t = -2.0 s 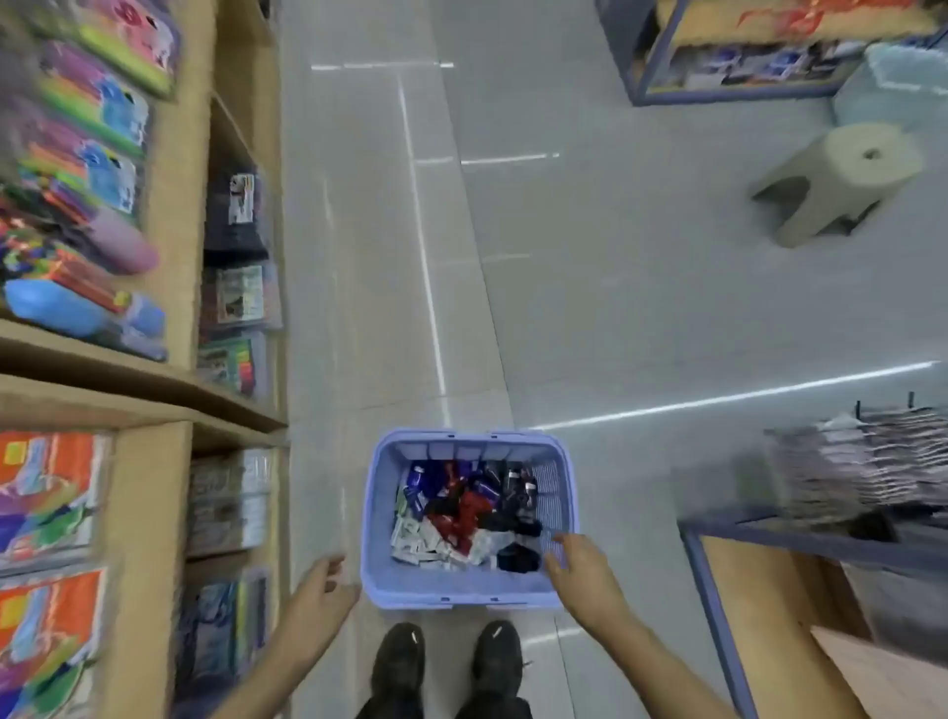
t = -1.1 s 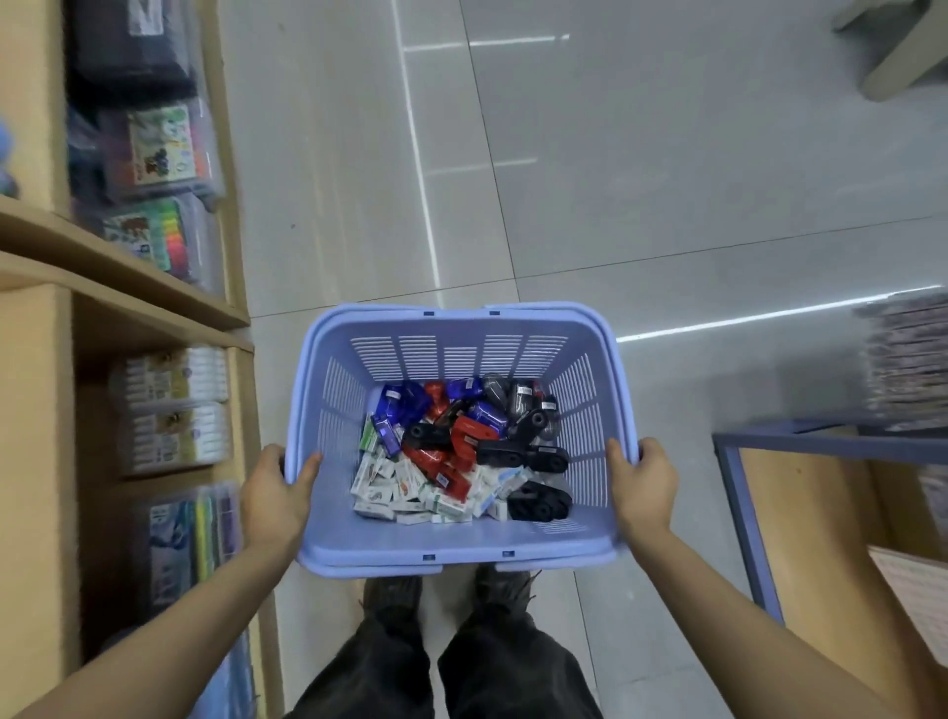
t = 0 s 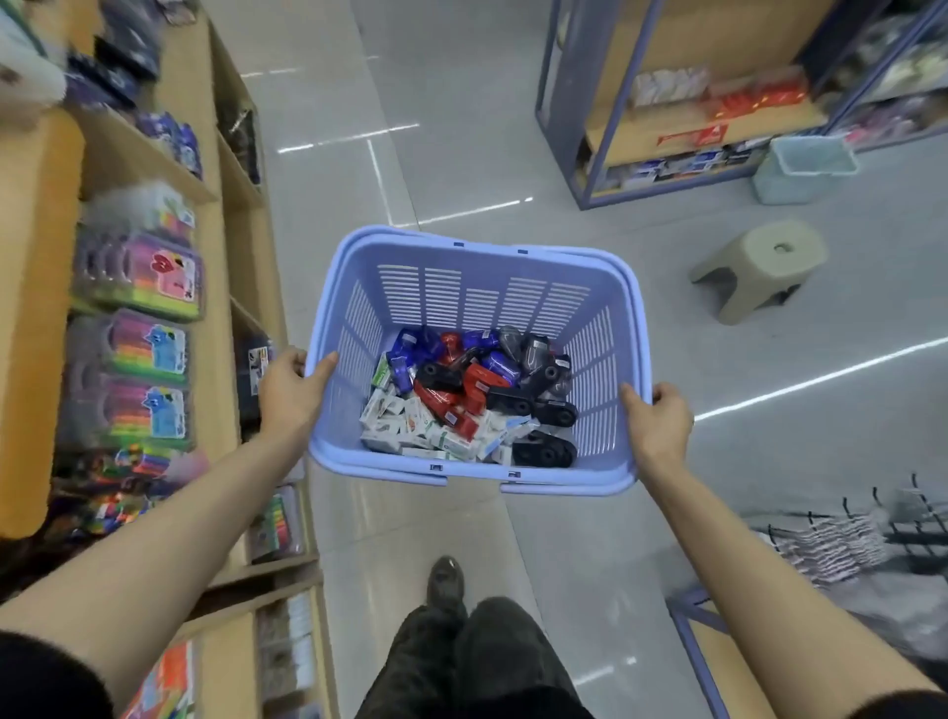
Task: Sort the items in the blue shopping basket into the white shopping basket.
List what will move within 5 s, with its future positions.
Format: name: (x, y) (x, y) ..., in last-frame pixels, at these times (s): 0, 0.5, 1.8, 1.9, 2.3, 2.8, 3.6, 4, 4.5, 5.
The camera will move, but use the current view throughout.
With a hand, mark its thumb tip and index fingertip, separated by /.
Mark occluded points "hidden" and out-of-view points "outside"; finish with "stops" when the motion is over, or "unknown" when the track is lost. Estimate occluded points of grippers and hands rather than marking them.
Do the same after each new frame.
blue shopping basket: (480, 363) (560, 168) (854, 12) (854, 19) (815, 90) (752, 166) (733, 172) stops
left hand: (334, 351)/(317, 374) (446, 128)/(430, 137) outside outside (766, 58)/(751, 65) (702, 161)/(697, 161) (706, 175)/(684, 176) (806, 136)/(801, 140) (741, 155)/(743, 151) (710, 178)/(705, 182)
right hand: (628, 384)/(641, 405) (679, 198)/(685, 215) outside (944, 47)/outside (889, 112)/(893, 112) (818, 168)/(824, 172) (786, 175)/(795, 180) (856, 141)/(852, 148) (817, 141)/(816, 144) (743, 181)/(743, 182)

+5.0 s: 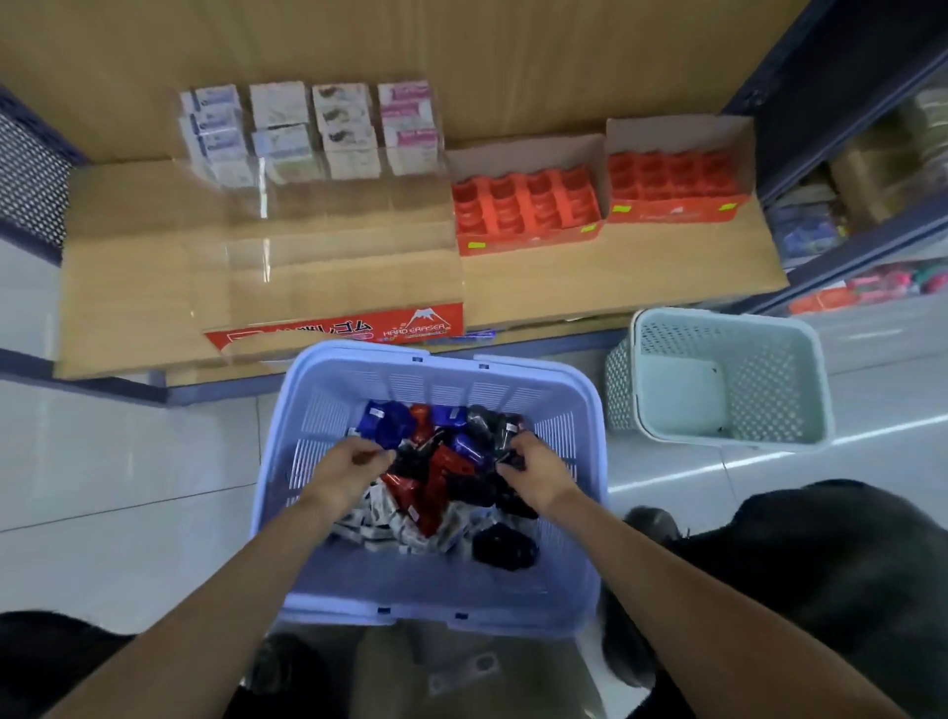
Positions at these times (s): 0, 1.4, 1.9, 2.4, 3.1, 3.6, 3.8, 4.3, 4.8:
black pencil sharpener: hidden (410, 459) (480, 391) (667, 382) (651, 412) (646, 415) stops
handful of dark grey pencil sharpeners: (504, 433) (494, 449) (592, 378) (691, 404) (674, 386) (676, 399) stops
handful of red pencil sharpeners: hidden hidden hidden hidden hidden (425, 492) (425, 492) (419, 480) (411, 470)
left hand: (391, 456)/(383, 457) (442, 456)/(416, 450) (484, 388)/(481, 381) (680, 375)/(677, 362) (656, 396)/(649, 371) (507, 382)/(517, 378) (414, 457)/(412, 445) (450, 495)/(415, 458) (443, 467)/(421, 466)
right hand: (497, 466)/(508, 453) (469, 470)/(488, 429) (575, 365)/(603, 352) (683, 391)/(696, 389) (697, 387)/(700, 368) (618, 347)/(607, 341) (480, 452)/(480, 435) (443, 466)/(455, 411) (444, 464)/(450, 435)

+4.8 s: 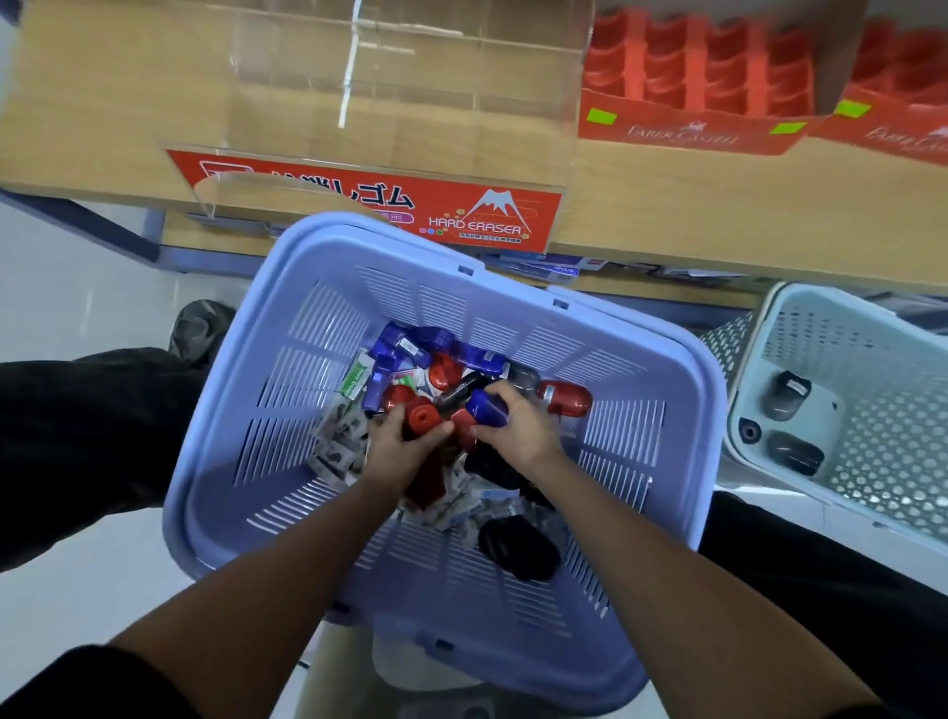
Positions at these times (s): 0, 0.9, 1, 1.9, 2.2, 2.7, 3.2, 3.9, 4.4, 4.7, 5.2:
handful of red pencil sharpeners: (425, 421) (848, 367) (842, 382) (752, 385) (752, 385) (752, 385) (752, 385) hidden hidden hidden hidden
handful of blue and grey pencil sharpeners: (487, 409) outside (915, 399) (756, 420) (756, 420) (756, 420) (756, 420) (756, 420) (756, 420) hidden hidden
red pencil sharpener: hidden hidden hidden (430, 451) (430, 451) (435, 441) (438, 412) (837, 376) (784, 380) (760, 390) (760, 390)
handful of black pencil sharpeners: hidden hidden hidden (497, 482) (497, 482) (519, 455) (539, 453) (859, 429) (807, 403) stops
left hand: (465, 428)/(439, 419) (882, 390)/(872, 348) (872, 407)/(861, 365) (736, 375)/(754, 352) (451, 450)/(464, 432) (437, 455)/(431, 416) (453, 434)/(439, 408) (860, 405)/(867, 360) (820, 389)/(827, 354) (582, 380)/(589, 355) (441, 455)/(441, 435)
right hand: (468, 424)/(484, 390) (900, 392)/(937, 373) (875, 408)/(892, 394) (904, 343)/(905, 350) (535, 474)/(534, 454) (528, 471)/(538, 425) (561, 474)/(550, 428) (839, 436)/(871, 425) (816, 399)/(837, 377) (793, 414)/(783, 400) (486, 557)/(514, 481)

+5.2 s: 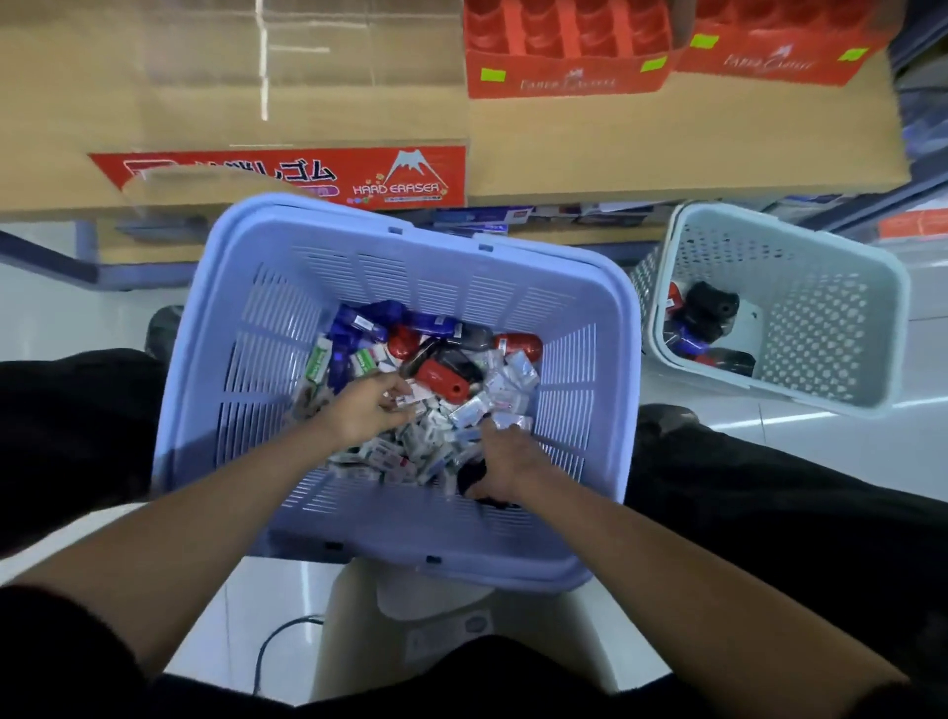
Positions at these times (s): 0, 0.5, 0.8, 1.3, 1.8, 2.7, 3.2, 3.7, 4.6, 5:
bunch of black pencil sharpeners: (483, 480) (500, 454) (510, 372) (770, 297) (716, 320) (704, 296) (704, 296) (704, 296) hidden hidden
red pencil sharpener: (441, 381) (442, 381) (450, 380) (633, 257) (692, 304) hidden hidden hidden hidden hidden
handful of blue and black pencil sharpeners: (431, 323) (431, 323) (431, 323) (431, 323) (431, 323) (431, 323) (441, 331) (414, 336) (730, 257) (719, 283)
handful of black and grey pencil sharpeners: hidden hidden hidden hidden hidden (459, 362) (462, 360) (454, 359) (741, 308) (723, 310)
left hand: (411, 415)/(408, 398) (425, 410)/(433, 373) (450, 389)/(463, 351) (669, 277)/(663, 227) (716, 322)/(729, 277) (424, 360)/(411, 295) (446, 363)/(423, 340) (430, 363)/(415, 334) (728, 292)/(712, 267) (724, 301)/(724, 251)
right hand: (467, 497)/(483, 428) (480, 463)/(482, 442) (500, 398)/(502, 350) (747, 299)/(769, 275) (704, 331)/(728, 309) (454, 364)/(468, 321) (451, 379)/(468, 333) (441, 376)/(454, 339) (733, 329)/(779, 311) (724, 325)/(750, 306)

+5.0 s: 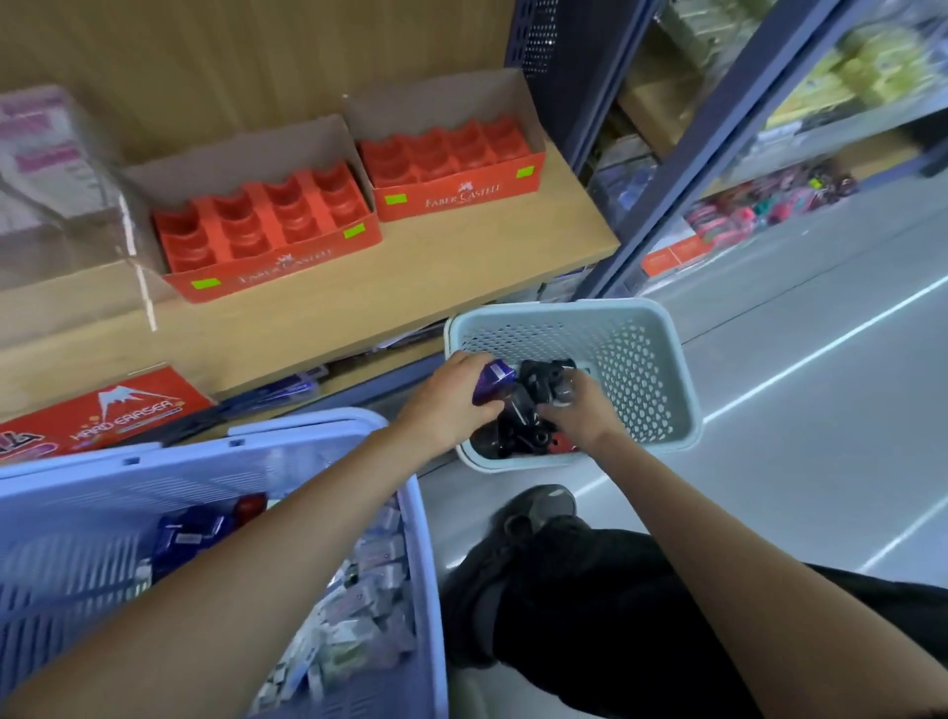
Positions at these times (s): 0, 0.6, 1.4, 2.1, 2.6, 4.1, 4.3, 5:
blue pencil sharpener: hidden (146, 569) (161, 564) (127, 597) (139, 553) hidden hidden hidden
handful of blue and red pencil sharpeners: hidden (200, 534) (204, 533) (214, 542) (279, 504) (572, 384) stops
blue pencil sharpener: hidden hidden hidden (130, 546) hidden (177, 544) (180, 543) (216, 521)
red pencil sharpener: (377, 485) (377, 485) (377, 485) (377, 485) hidden (365, 478) (374, 487) (337, 516)
left hand: (503, 399)/(493, 351) (159, 580)/(154, 549) (185, 564)/(134, 562) (149, 596)/(132, 593) (147, 535)/(117, 534) (209, 572)/(196, 542) (194, 573)/(170, 541) (228, 526)/(197, 529)
right hand: (536, 405)/(557, 377) (275, 528)/(280, 510) (206, 517)/(234, 507) (192, 556)/(209, 533) (255, 542)/(240, 509) (352, 504)/(343, 471) (375, 525)/(387, 509) (314, 525)/(320, 516)

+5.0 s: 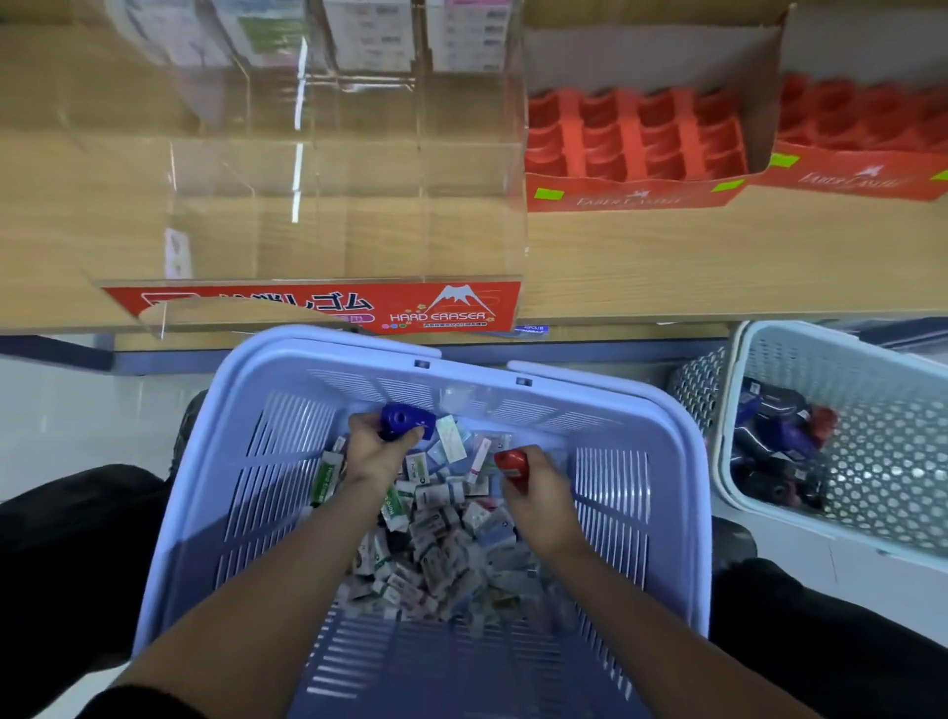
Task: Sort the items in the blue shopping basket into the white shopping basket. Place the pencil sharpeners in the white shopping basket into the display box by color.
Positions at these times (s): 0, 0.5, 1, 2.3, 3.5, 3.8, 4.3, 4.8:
small white shopping basket: (829, 437) (829, 437) (829, 437) (794, 440) (822, 453) stops
blue pencil sharpener: (406, 422) (555, 455) (797, 422) hidden hidden hidden hidden hidden
red pencil sharpener: (512, 464) (674, 491) (882, 457) hidden hidden hidden hidden hidden
pile of small white erasers: (437, 534) (437, 534) (437, 534) (437, 534) (432, 511) (434, 511) (428, 504) (425, 489)
left hand: (417, 432)/(387, 422) (585, 480)/(574, 442) (814, 444)/(796, 380) (702, 392)/(713, 323) (414, 628)/(420, 527) (402, 605)/(417, 528) (358, 469)/(348, 438) (423, 572)/(393, 480)
right hand: (506, 470)/(509, 462) (628, 495)/(666, 462) (848, 455)/(878, 444) (920, 477)/outside (483, 603)/(464, 513) (474, 611)/(466, 518) (414, 464)/(443, 404) (482, 529)/(514, 460)

